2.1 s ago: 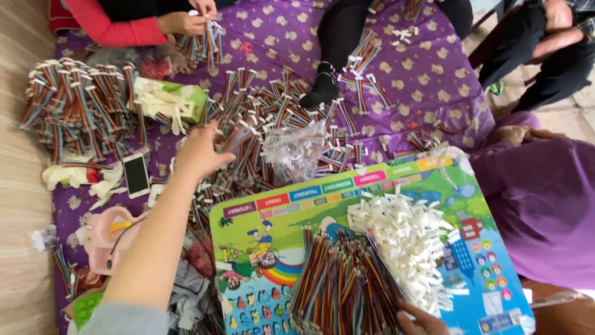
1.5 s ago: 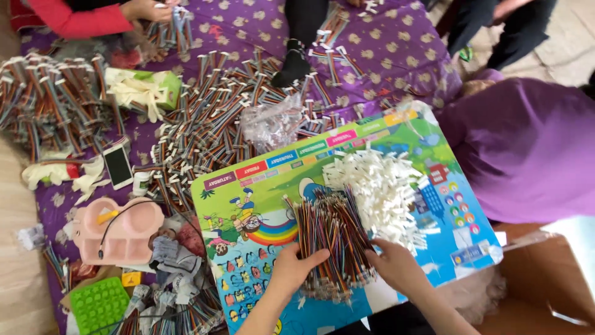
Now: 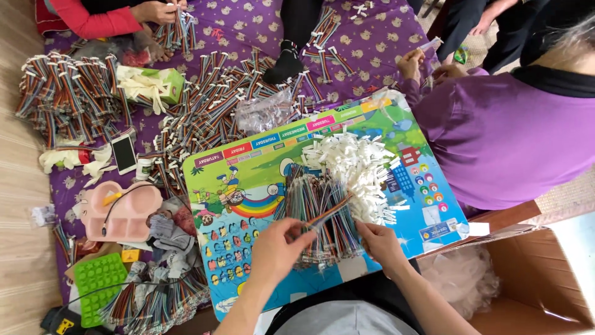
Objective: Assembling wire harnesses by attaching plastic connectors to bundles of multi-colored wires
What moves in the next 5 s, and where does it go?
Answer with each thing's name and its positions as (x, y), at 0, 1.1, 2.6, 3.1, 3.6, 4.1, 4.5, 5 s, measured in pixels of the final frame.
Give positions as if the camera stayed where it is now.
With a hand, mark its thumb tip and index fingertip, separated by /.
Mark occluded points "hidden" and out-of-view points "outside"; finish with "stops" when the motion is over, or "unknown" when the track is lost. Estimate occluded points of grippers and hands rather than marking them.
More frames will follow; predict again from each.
multi-colored ribbon wire: (327, 213) (383, 196) (328, 230) (333, 266) (340, 272) (325, 265) (312, 279) (311, 272)
handful of white plastic connectors: hidden hidden hidden hidden hidden (384, 248) (374, 251) (371, 263)
left hand: (317, 235)/(308, 234) (341, 225)/(340, 229) (319, 185)/(332, 182) (365, 237)/(362, 249) (368, 243)/(369, 252) (356, 234)/(358, 242) (351, 257)/(352, 267) (352, 265)/(356, 270)
right hand: (357, 221)/(354, 236) (347, 222)/(368, 251) (340, 281)/(368, 293) (356, 215)/(345, 221) (364, 217)/(380, 248) (371, 215)/(346, 209) (362, 232)/(351, 227) (352, 254)/(346, 249)

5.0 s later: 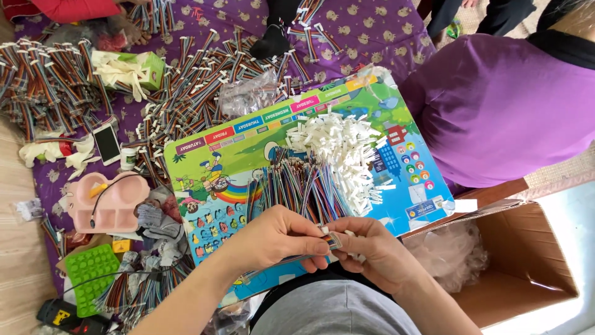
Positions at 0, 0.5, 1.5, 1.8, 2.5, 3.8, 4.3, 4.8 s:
multi-colored ribbon wire: (290, 258) (272, 250) (273, 257) (278, 260) (285, 270) (306, 234) (272, 236) (298, 240)
left hand: (329, 249)/(333, 253) (316, 249)/(312, 260) (316, 258)/(308, 265) (320, 258)/(310, 266) (325, 263)/(318, 274) (324, 242)/(315, 233) (318, 250)/(313, 253) (300, 245)/(300, 248)
right hand: (332, 238)/(327, 233) (336, 243)/(328, 234) (333, 250)/(327, 245) (332, 248)/(330, 244) (329, 255)/(327, 250) (333, 236)/(332, 235) (331, 236)/(332, 233) (323, 240)/(320, 241)

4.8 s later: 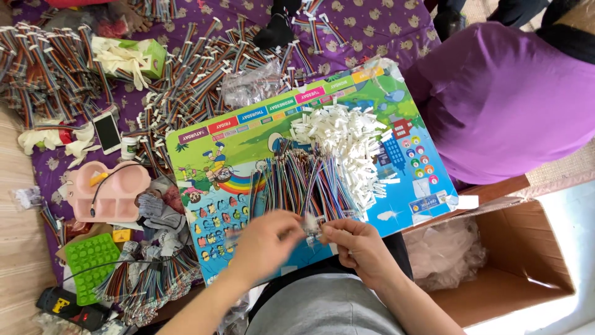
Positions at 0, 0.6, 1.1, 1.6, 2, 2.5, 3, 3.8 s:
multi-colored ribbon wire: (302, 228) (224, 172) (221, 192) stops
multi-colored ribbon wire: hidden hidden (258, 192) (322, 162) (313, 178) (316, 187) (319, 240) (309, 245)
handful of white plastic connectors: (358, 241) (357, 244) (343, 252) hidden hidden hidden hidden hidden
left hand: (303, 234)/(304, 237) (238, 190)/(236, 193) (265, 190)/(272, 188) (339, 208)/(347, 215) (342, 204)/(339, 215) (323, 183)/(332, 181) (349, 201)/(348, 217) (347, 209)/(350, 216)
right hand: (327, 229)/(324, 231) (344, 217)/(333, 223) (323, 224)/(326, 253) (336, 210)/(344, 228) (336, 218)/(347, 236) (344, 230)/(343, 242) (350, 189)/(366, 220) (345, 191)/(340, 195)

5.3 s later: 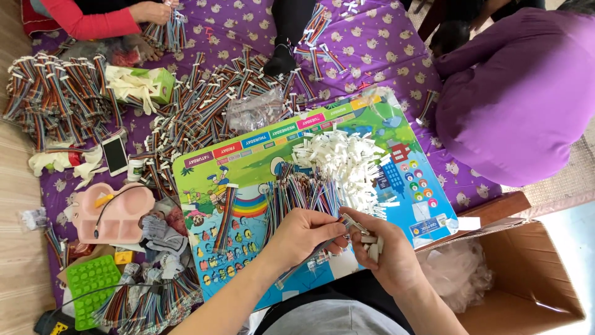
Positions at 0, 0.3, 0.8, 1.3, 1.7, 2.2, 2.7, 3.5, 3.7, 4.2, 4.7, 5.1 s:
multi-colored ribbon wire: (310, 258) (305, 259) (313, 257) (311, 258) (302, 239) (303, 251) (305, 258) (310, 241) (327, 243) (323, 244) (307, 230) (319, 251)
handful of white plastic connectors: (370, 244) (374, 246) (373, 254) (375, 264) (384, 247) (380, 254) (377, 249) (372, 243) (382, 246) (372, 239) (376, 248) (378, 255)
left hand: (346, 228)/(351, 232) (342, 231)/(347, 233) (348, 245)/(350, 252) (344, 252)/(342, 260) (346, 220)/(343, 230) (343, 234)/(348, 240) (347, 236)/(350, 244) (340, 226)/(339, 239) (364, 224)/(360, 235) (352, 231)/(355, 239) (346, 211)/(346, 221) (352, 233)/(357, 236)
right hand: (361, 216)/(340, 210) (362, 220)/(350, 214) (352, 238)/(341, 224) (349, 249)/(343, 244) (358, 227)/(357, 220) (355, 234)/(345, 214) (355, 223)/(344, 229) (360, 223)/(350, 221) (372, 210)/(361, 215) (371, 212)/(351, 217) (361, 227)/(349, 214) (354, 221)/(346, 222)

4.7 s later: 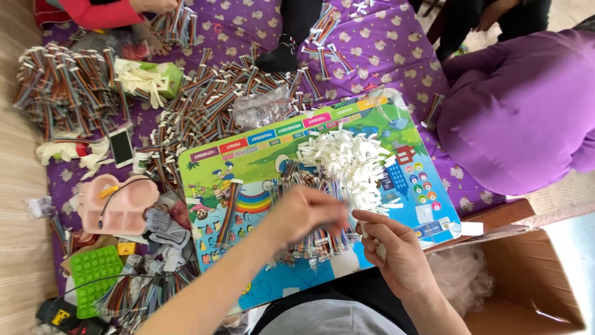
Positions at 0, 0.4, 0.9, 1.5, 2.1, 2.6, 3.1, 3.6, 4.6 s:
multi-colored ribbon wire: (311, 228) (322, 250) (310, 260) (316, 254) (240, 161) (311, 252) (306, 249) stops
handful of white plastic connectors: (379, 249) (381, 256) (383, 265) (382, 263) (462, 263) (392, 254) (391, 258) (388, 258) (388, 262)
left hand: (351, 210)/(351, 220) (356, 233)/(361, 236) (353, 246)/(358, 249) (356, 245)/(359, 248) (272, 131)/(269, 146) (361, 240)/(362, 246) (349, 248)/(347, 254) (346, 249)/(344, 256) (345, 249)/(342, 256)
right hand: (365, 228)/(354, 214) (359, 221)/(350, 222) (357, 241)/(346, 230) (359, 243)/(354, 237) (444, 233)/(443, 232) (366, 234)/(358, 224) (364, 241)/(356, 231) (361, 244)/(354, 233) (357, 247)/(352, 236)

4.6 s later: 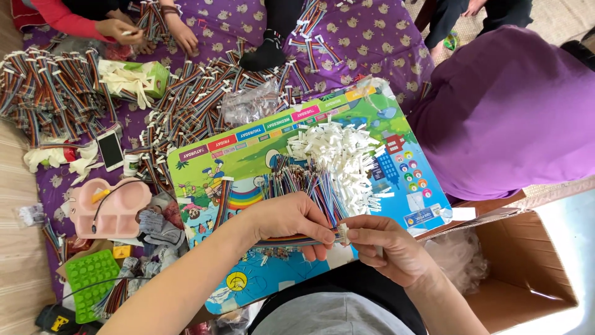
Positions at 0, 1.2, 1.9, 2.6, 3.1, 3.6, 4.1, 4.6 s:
multi-colored ribbon wire: (293, 242) (302, 249) (309, 252) (313, 243) (313, 248) (322, 243) (317, 237) (245, 198)
left hand: (334, 240)/(332, 247) (333, 247)/(328, 253) (328, 250)/(321, 262) (330, 226)/(325, 243) (332, 235)/(329, 250) (327, 236)/(317, 257) (323, 240)/(306, 249) (254, 202)/(248, 193)
right hand: (348, 237)/(342, 227) (341, 240)/(337, 233) (332, 244)/(331, 245) (341, 240)/(338, 235) (340, 245)/(337, 239) (335, 244)/(337, 239) (332, 240)/(332, 235) (351, 219)/(345, 228)

